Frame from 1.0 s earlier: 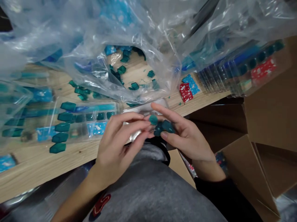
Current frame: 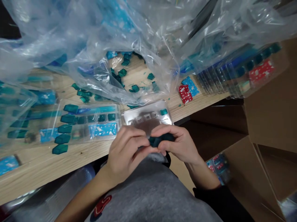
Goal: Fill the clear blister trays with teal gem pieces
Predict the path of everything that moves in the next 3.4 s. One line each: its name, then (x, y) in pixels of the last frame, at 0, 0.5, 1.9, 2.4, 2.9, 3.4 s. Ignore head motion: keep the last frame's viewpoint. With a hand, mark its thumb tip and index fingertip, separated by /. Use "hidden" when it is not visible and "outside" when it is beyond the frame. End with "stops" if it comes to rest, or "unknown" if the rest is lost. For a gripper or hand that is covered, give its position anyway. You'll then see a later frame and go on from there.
teal gem piece: (154, 142) (156, 136) (156, 114) stops
teal gem piece: (167, 138) (167, 136) (144, 131) (153, 141) (153, 136) (149, 118)
left hand: (157, 146)/(150, 144) (150, 139)/(156, 137) (139, 133)/(140, 131) (145, 144)/(151, 140) (148, 138)/(151, 134) (149, 121)/(152, 115)
right hand: (154, 147)/(152, 136) (155, 143)/(152, 132) (146, 136)/(138, 120) (153, 138)/(149, 141) (151, 140)/(153, 137) (172, 124)/(169, 117)

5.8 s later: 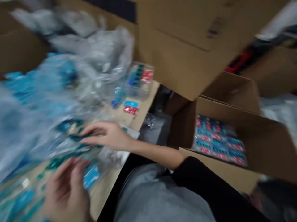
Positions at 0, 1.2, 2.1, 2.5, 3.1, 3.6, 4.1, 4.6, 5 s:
teal gem piece: hidden (122, 143) (102, 149) hidden hidden hidden hidden hidden hidden
teal gem piece: hidden (102, 171) (103, 171) (13, 176) (24, 172) (31, 171) hidden hidden hidden
teal gem piece: hidden hidden hidden hidden (67, 138) (58, 151) (74, 157) (75, 159) (69, 167)
left hand: (78, 167)/(67, 161) (102, 171)/(104, 168) (102, 172)/(102, 166) (16, 173)/(14, 170) (13, 171)/(33, 165) (21, 175)/(25, 167) (64, 167)/(60, 159) (62, 167)/(62, 162) (66, 171)/(56, 162)
right hand: (71, 149)/(76, 139) (114, 147)/(115, 141) (94, 145)/(86, 148) (74, 131)/(75, 136) (60, 139)/(50, 138) (56, 154)/(33, 148) (63, 166)/(40, 161) (71, 161)/(44, 163) (68, 170)/(39, 171)

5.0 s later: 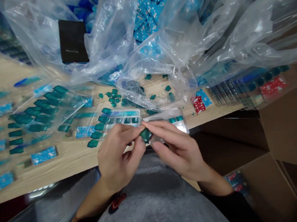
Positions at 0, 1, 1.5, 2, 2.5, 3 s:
teal gem piece: (162, 124) (162, 124) (162, 124) (162, 124) (169, 123) (169, 123)
teal gem piece: (146, 134) (149, 129) (150, 127) (150, 127) (149, 125) (149, 124)
right hand: (151, 143)/(137, 126) (148, 130)/(145, 128) (157, 130)/(151, 123) (191, 128)/(187, 125) (188, 133)/(186, 123) (183, 136)/(184, 122)

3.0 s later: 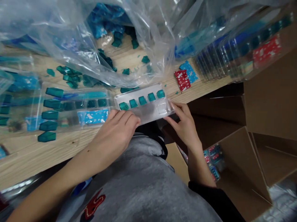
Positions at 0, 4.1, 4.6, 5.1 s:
right hand: (165, 116)/(167, 101) (208, 185)/(209, 185) (195, 156)/(198, 152) (131, 57)/(134, 58)

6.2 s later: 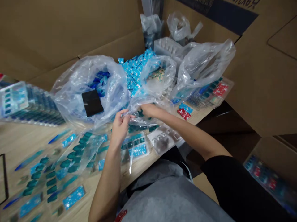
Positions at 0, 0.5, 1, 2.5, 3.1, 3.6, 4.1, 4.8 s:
handful of teal gem pieces: hidden (144, 116) (151, 116) (174, 131) (186, 131) (185, 131) (178, 138) (169, 141)
left hand: (129, 114)/(127, 111) (126, 138)/(127, 131) (149, 118)/(149, 107) unknown
right hand: (135, 113)/(135, 111) (144, 118)/(147, 111) (151, 117)/(152, 112) (168, 127)/(166, 129) (178, 127)/(179, 130) (177, 128)/(178, 130) (177, 126)/(169, 132) (167, 132)/(160, 133)

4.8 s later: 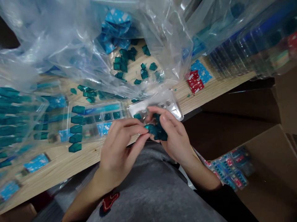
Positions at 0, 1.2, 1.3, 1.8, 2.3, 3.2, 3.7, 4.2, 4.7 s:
handful of teal gem pieces: (159, 130) (160, 120) (160, 120) (158, 120) (161, 139) (161, 136) (165, 137) hidden hidden
teal gem piece: (150, 128) (151, 115) (146, 113) stops
teal gem piece: hidden hidden hidden hidden (149, 127) (149, 134) (153, 137) (153, 109) (153, 110)
left hand: (146, 133)/(149, 131) (135, 132)/(140, 127) (129, 129)/(134, 125) (128, 127)/(133, 119) (147, 130)/(149, 124) (149, 138)/(147, 139) (150, 141)/(155, 141) (147, 136)/(147, 136) (147, 134)/(149, 131)
right hand: (160, 113)/(146, 111) (149, 120)/(143, 113) (146, 117)/(142, 109) (150, 104)/(138, 106) (152, 123)/(138, 117) (149, 139)/(142, 125) (152, 144)/(146, 132) (159, 112)/(155, 111) (156, 110)/(152, 108)

